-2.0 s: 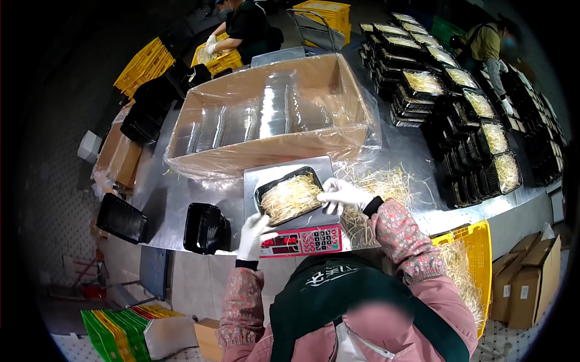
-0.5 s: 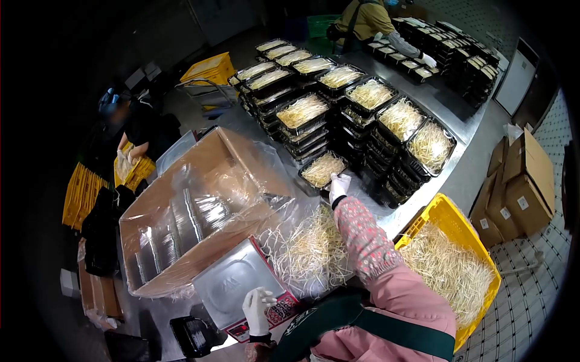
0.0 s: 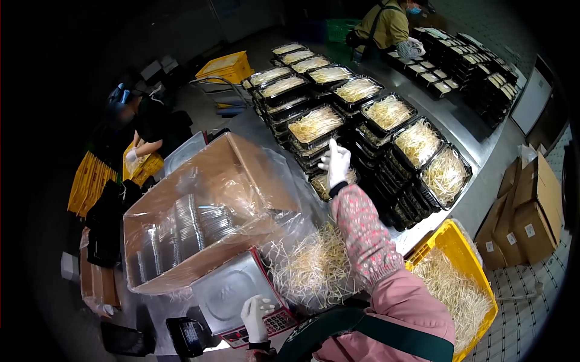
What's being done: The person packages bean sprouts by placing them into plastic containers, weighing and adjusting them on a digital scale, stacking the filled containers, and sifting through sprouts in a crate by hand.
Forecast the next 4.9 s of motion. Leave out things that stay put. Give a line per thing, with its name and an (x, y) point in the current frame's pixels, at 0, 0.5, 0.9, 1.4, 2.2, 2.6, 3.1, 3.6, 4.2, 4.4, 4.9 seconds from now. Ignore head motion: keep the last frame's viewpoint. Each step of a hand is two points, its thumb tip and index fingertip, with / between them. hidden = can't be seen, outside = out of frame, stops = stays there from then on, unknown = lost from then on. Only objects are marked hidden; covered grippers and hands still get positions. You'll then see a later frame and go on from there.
black tray of bean sprouts: (315, 125) (267, 233) (248, 316) (247, 331) (263, 325) (277, 297) (278, 295) (230, 301) (226, 307) stops
clear plastic tray lid: (315, 124) (266, 231) (247, 314) (247, 328) (262, 322) (275, 296) (276, 295) (288, 228) hidden hidden hidden
left hand: (256, 299)/(261, 297) (230, 298)/(245, 283) (223, 322)/(236, 300) (233, 334)/(230, 315) (247, 321)/(247, 306) (260, 302)/(256, 288) (253, 306)/(247, 289) (213, 323)/(213, 309) (219, 317)/(198, 304) (231, 312)/(213, 299) (221, 311)/(211, 300)
right hand: (330, 143)/(334, 148) (288, 224)/(298, 218) (256, 311)/(257, 296) (221, 344)/(238, 334) (237, 339)/(254, 335) (260, 314)/(273, 309) (267, 316)/(275, 308) (312, 239)/(326, 239) (252, 301)/(239, 274) (253, 303)/(247, 288) (243, 306)/(242, 295)

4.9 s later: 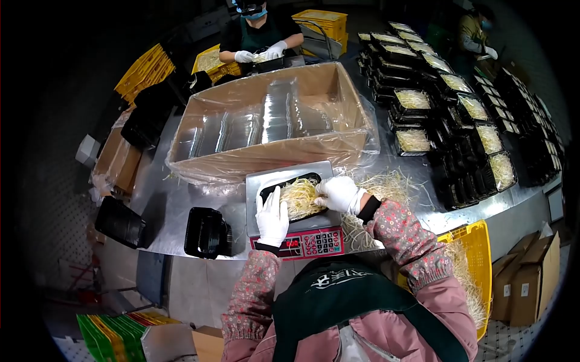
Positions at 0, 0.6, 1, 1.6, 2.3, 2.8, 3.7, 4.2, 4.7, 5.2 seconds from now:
left hand: (286, 204)/(279, 188) (286, 206)/(278, 189) (282, 197)/(282, 189) (279, 196)/(276, 185) (282, 202)/(283, 184) (283, 204)/(283, 186) (300, 205)/(290, 185) (302, 210)/(293, 190) (302, 211)/(292, 188) (302, 209)/(289, 187)
right hand: (318, 203)/(320, 192) (301, 196)/(302, 188) (320, 205)/(320, 181) (328, 210)/(325, 187) (295, 194)/(309, 177) (338, 164)/(342, 167) (489, 252)/(495, 258) (322, 199)/(310, 181) (332, 184)/(333, 182) (520, 209)/(522, 204)

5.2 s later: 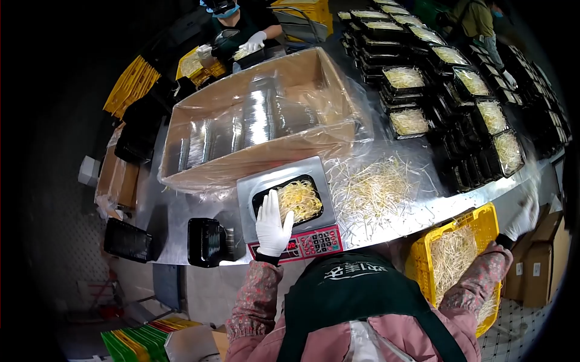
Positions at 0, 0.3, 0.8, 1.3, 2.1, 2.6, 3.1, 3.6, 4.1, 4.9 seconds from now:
black tray of bean sprouts: (288, 202) (289, 201) (288, 203) (288, 205) (290, 205) (292, 203) (291, 209) (294, 207) (286, 210) (431, 226)
handful of bean sprouts: hidden hidden hidden (282, 196) (279, 196) (280, 197) (305, 189) (524, 207) hidden hidden
left hand: (292, 214)/(275, 193) (295, 212)/(275, 190) (279, 201)/(274, 194) (274, 199)/(271, 191) (275, 201)/(270, 190) (287, 210)/(279, 194) (298, 222)/(288, 199) (291, 225)/(278, 196) (266, 223)/(265, 217) (425, 213)/(431, 199)
right hand: (529, 196)/(531, 190) (496, 235)/(505, 235) (360, 190)/(357, 175) (303, 195)/(303, 189) (309, 187)/(305, 180) (268, 215)/(274, 173) (311, 164)/(308, 165) (534, 215)/(535, 207) (500, 249)/(507, 252) (437, 235)/(445, 221)

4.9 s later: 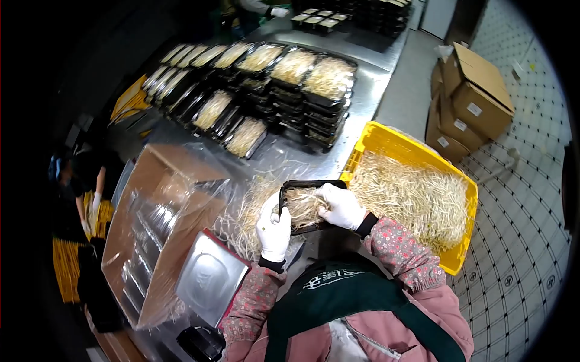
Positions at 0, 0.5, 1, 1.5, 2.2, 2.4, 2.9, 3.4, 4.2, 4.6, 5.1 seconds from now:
black tray of bean sprouts: (311, 206) (382, 174) (376, 177) (282, 185) (266, 184) stops
handful of bean sprouts: (313, 201) (456, 131) hidden hidden hidden hidden hidden hidden hidden hidden hidden
left hand: (285, 210)/(280, 195) (363, 171)/(359, 162) (357, 174)/(353, 166) (263, 202)/(257, 195) (315, 162)/(316, 156) (372, 179)/(376, 176) (371, 179)/(373, 177) (365, 172)/(365, 185) (368, 187)/(364, 184) (377, 187)/(376, 189) (377, 213)/(370, 202)
right hand: (319, 210)/(315, 194) (457, 130)/(456, 124) (423, 154)/(424, 142) (422, 167)/(420, 160) (476, 199)/(484, 197) (442, 199)/(464, 190) (456, 203)/(464, 198) (413, 191)/(423, 175) (414, 201)/(419, 195) (387, 194)/(394, 194) (430, 171)/(437, 162)

